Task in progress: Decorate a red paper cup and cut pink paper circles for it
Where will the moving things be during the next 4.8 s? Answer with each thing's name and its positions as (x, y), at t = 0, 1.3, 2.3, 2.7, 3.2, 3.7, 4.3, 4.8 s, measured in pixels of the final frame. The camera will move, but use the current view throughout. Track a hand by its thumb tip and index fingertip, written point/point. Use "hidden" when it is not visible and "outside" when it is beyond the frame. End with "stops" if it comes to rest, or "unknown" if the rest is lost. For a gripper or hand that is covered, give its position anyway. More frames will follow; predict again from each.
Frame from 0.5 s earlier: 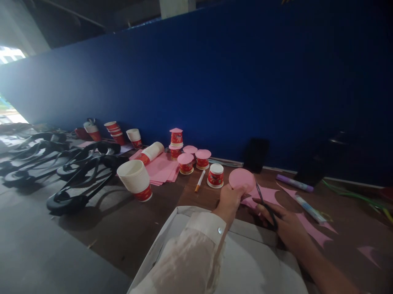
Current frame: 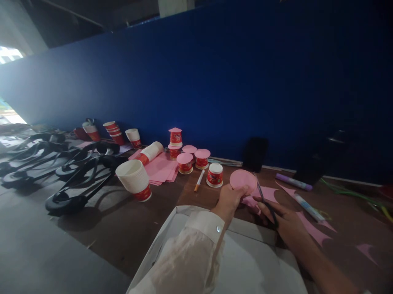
black-handled scissors: (265, 203) (263, 203) (263, 201) (263, 201) (271, 199) stops
left hand: (249, 187)/(248, 187) (250, 185)/(245, 187) (249, 184)/(244, 187) (249, 181)/(242, 187) (251, 184)/(244, 185) (256, 193)/(249, 187) (250, 187)/(241, 187) (250, 186)/(240, 188)

